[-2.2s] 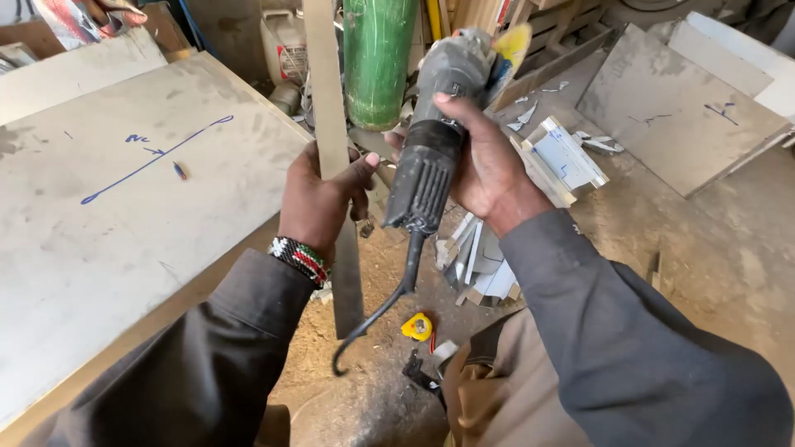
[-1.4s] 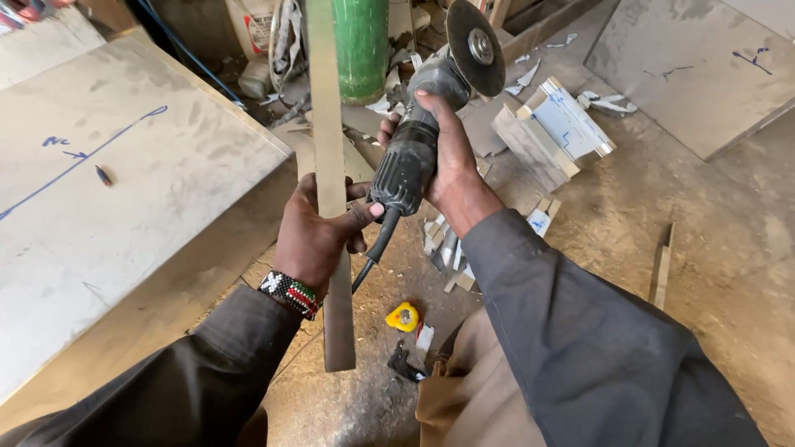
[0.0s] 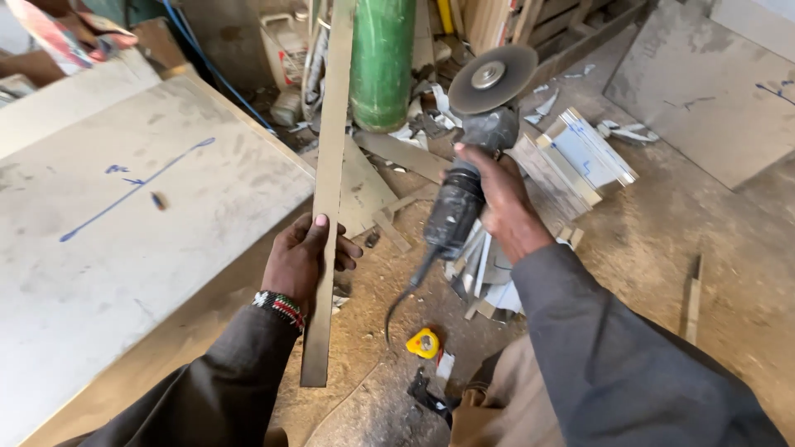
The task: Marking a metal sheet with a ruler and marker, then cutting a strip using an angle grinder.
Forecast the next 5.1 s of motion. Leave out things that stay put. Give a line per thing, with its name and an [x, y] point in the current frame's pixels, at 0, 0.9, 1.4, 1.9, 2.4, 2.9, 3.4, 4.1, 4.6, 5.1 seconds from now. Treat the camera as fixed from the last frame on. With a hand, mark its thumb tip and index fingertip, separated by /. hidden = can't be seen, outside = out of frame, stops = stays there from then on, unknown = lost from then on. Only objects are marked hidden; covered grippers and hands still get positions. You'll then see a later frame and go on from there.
grey angle grinder: [470, 168] [410, 185] [417, 191] [430, 182] [446, 164] [390, 183] [411, 175] [447, 178] [441, 165] [437, 174]
long metal strip: [333, 130] [345, 292] [335, 298] [304, 230] [221, 246] [189, 270] [184, 263] [201, 238] [203, 244] [198, 257]
left hand: [321, 217]/[340, 230] [341, 285]/[333, 277] [342, 264]/[337, 275] [324, 212]/[322, 212] [285, 203]/[285, 192] [274, 209]/[276, 204] [270, 216]/[267, 216] [260, 210]/[255, 224] [264, 215]/[259, 225] [263, 221]/[263, 232]
right hand: [444, 142]/[463, 156] [388, 156]/[405, 168] [389, 167]/[413, 178] [399, 160]/[438, 163] [425, 165]/[467, 119] [386, 203]/[410, 139] [405, 187]/[432, 130] [433, 181]/[472, 141] [426, 172]/[464, 130] [422, 178]/[460, 137]

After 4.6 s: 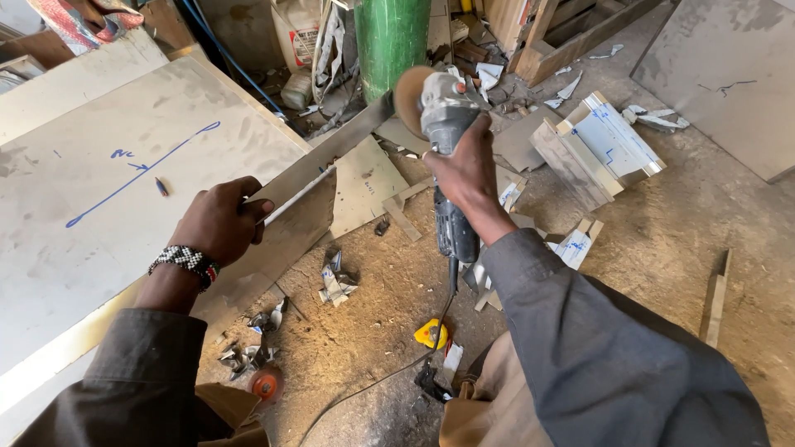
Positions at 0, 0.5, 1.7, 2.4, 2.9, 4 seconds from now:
grey angle grinder: [452, 154] [448, 164] [353, 193] [346, 199] [387, 174] [354, 194]
long metal strip: [205, 233] [199, 247] [167, 268] [166, 272] [175, 261] [188, 249]
left hand: [267, 205]/[262, 215] [266, 211]/[266, 222] [269, 205]/[268, 212] [276, 209]/[273, 218] [274, 207]/[269, 221] [257, 191]/[261, 214]
right hand: [436, 162]/[478, 117] [432, 168]/[474, 124] [364, 221]/[373, 147] [357, 227]/[362, 148] [392, 194]/[410, 127] [368, 219]/[376, 144]

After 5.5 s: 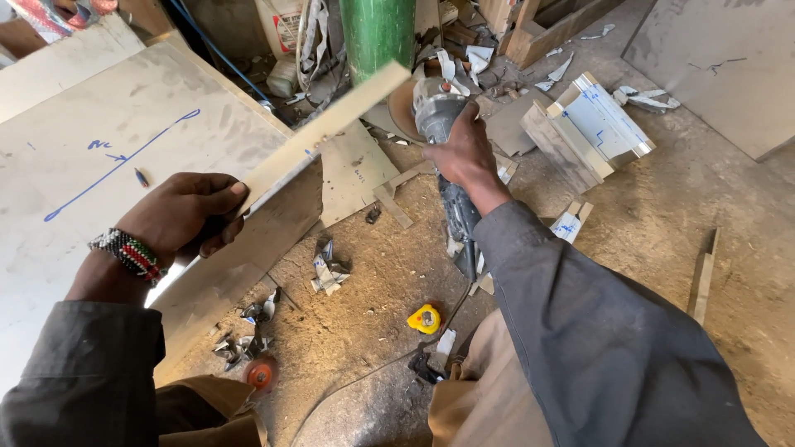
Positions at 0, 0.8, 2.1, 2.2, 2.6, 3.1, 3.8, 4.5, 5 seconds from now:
grey angle grinder: [447, 149] [426, 161] [402, 160] [403, 164] [366, 177] [307, 195] [331, 164] [388, 142] [390, 143]
long metal strip: [205, 230] [125, 146] [203, 224] [206, 226] [228, 213] [235, 198] [238, 187] stops
left hand: [246, 190]/[228, 228] [123, 142]/[119, 151] [219, 231]/[196, 241] [226, 223]/[204, 226] [252, 233]/[243, 222] [246, 222]/[242, 213] [239, 223]/[236, 213] [226, 205]/[230, 218] [221, 195]/[212, 223]
right hand: [427, 153]/[473, 104] [396, 147]/[458, 112] [373, 157]/[417, 118] [376, 165]/[417, 124] [350, 193]/[368, 125] [321, 219]/[313, 137] [344, 189]/[345, 115] [367, 150]/[414, 85] [368, 151]/[414, 81]

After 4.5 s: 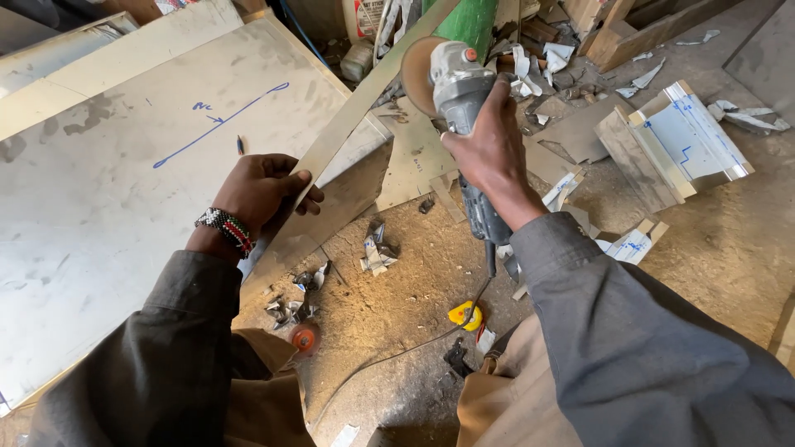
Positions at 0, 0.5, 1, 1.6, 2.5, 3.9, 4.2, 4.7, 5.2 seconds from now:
grey angle grinder: [468, 130] [469, 131] [431, 143] [390, 170] [463, 137] [373, 168] [361, 171] [390, 151] [412, 138]
long metal strip: [317, 156] [317, 159] [311, 163] [304, 157] [295, 161] [272, 184] [271, 188] [261, 196] [260, 197]
left hand: [309, 173]/[311, 186] [306, 163]/[296, 188] [301, 169]/[307, 173] [293, 164]/[303, 169] [277, 166]/[277, 191] [244, 216]/[244, 228] [239, 220]/[239, 233] [230, 226]/[233, 235] [228, 228]/[229, 238]
right hand: [446, 137]/[504, 75] [446, 138]/[505, 71] [432, 161]/[457, 85] [399, 192]/[410, 115] [442, 145]/[482, 84] [382, 191]/[382, 121] [376, 196]/[370, 126] [405, 174]/[400, 108] [420, 153]/[428, 93]

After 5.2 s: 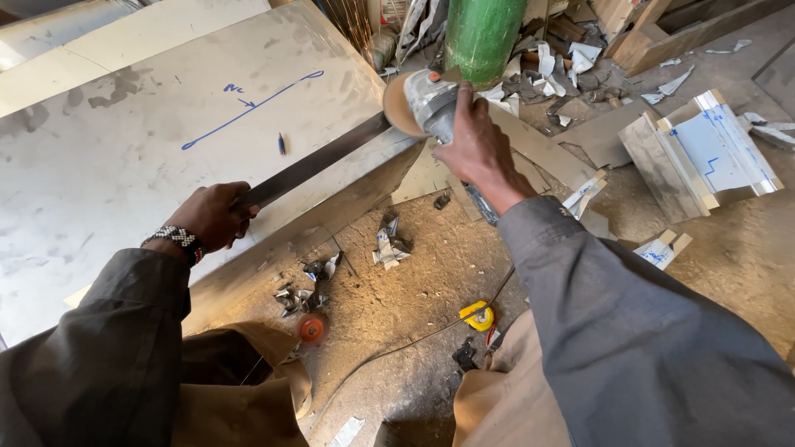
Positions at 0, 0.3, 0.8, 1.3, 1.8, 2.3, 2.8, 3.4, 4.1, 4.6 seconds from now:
grey angle grinder: [445, 130] [428, 138] [415, 140] [458, 122] [489, 111] [525, 126] [483, 120] [452, 136] [494, 113] [517, 118]
long metal strip: [283, 181] [279, 176] [271, 181] [253, 190] [246, 195] [249, 200] [262, 201] [272, 201] [265, 207] [261, 208]
left hand: [250, 210]/[250, 221] [245, 192]/[244, 203] [228, 205]/[233, 214] [226, 207]/[224, 222] [233, 208]/[221, 227] [236, 219]/[209, 242] [264, 196]/[245, 233] [269, 203]/[240, 226] [260, 210]/[232, 238] [252, 211]/[221, 237]
right hand: [452, 146]/[466, 84] [427, 161]/[449, 85] [418, 162]/[431, 83] [450, 143]/[477, 68] [480, 127]/[512, 62] [504, 135]/[554, 81] [463, 140]/[507, 59] [451, 165]/[463, 81] [482, 132]/[514, 58] [506, 139]/[538, 76]

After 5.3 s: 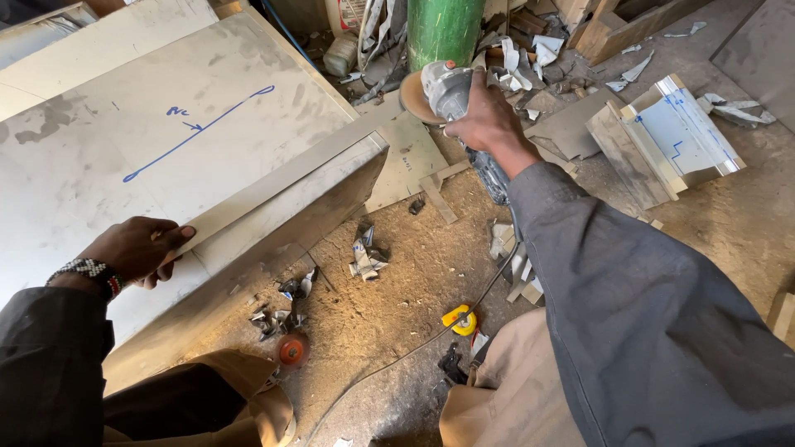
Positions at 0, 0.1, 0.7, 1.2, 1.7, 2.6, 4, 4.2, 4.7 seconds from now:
grey angle grinder: [466, 118] [468, 120] [481, 116] [455, 125] [372, 177] [366, 179] [474, 121] [499, 120] [449, 124]
long metal strip: [205, 226] [203, 222] [209, 206] [210, 208] [223, 204] [272, 213] [246, 201] [237, 202] [242, 198]
left hand: [194, 229]/[170, 269] [190, 224]/[175, 257] [182, 219]/[191, 227] [189, 216]/[196, 224] [211, 212]/[208, 219] [244, 238]/[229, 209] [218, 236]/[212, 221] [212, 243]/[199, 214] [230, 233]/[201, 208]
right hand: [451, 133]/[481, 67] [454, 134]/[485, 71] [464, 121]/[509, 60] [437, 138]/[469, 70] [368, 198]/[384, 110] [385, 201]/[369, 115] [464, 140]/[483, 65] [485, 133]/[516, 68] [430, 144]/[459, 58]

